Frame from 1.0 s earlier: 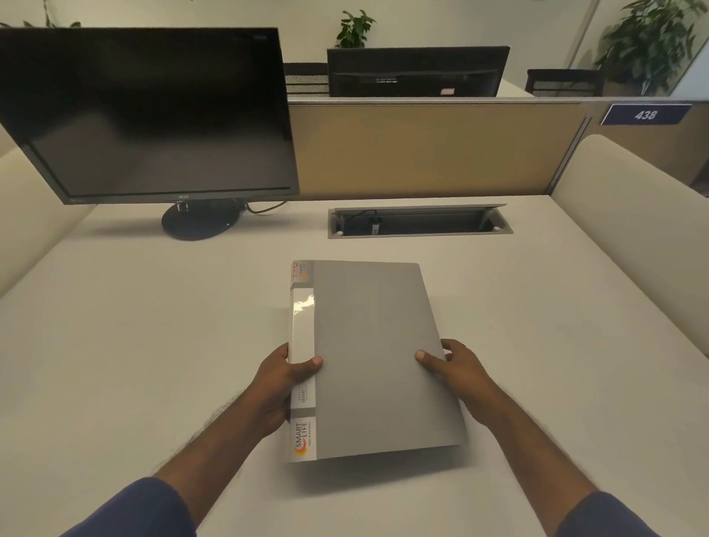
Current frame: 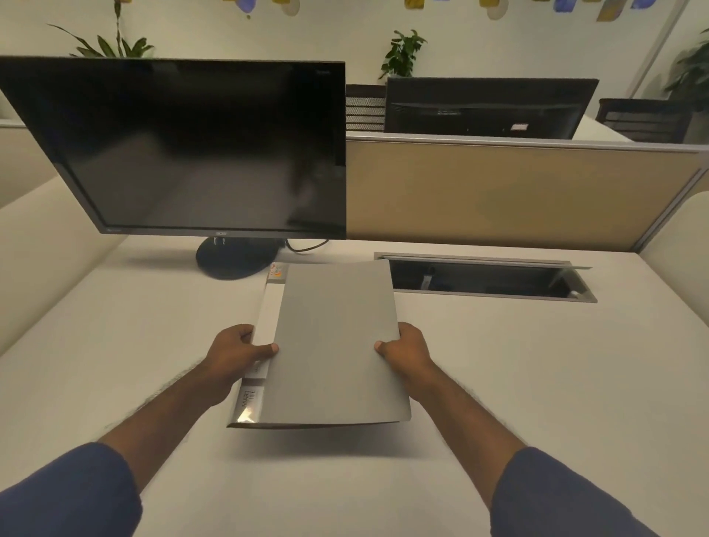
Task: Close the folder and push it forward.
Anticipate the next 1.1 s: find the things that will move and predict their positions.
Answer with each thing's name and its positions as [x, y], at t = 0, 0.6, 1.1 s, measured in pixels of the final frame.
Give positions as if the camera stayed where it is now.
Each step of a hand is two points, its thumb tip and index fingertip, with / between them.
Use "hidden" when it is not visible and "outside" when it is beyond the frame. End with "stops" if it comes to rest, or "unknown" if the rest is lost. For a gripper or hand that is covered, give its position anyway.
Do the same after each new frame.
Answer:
gray plastic folder: [327, 341] [312, 319] [312, 318]
left hand: [277, 351]/[273, 342] [271, 322]/[261, 312] [270, 320]/[253, 306]
right hand: [379, 344]/[378, 331] [356, 327]/[367, 321] [354, 319]/[373, 320]

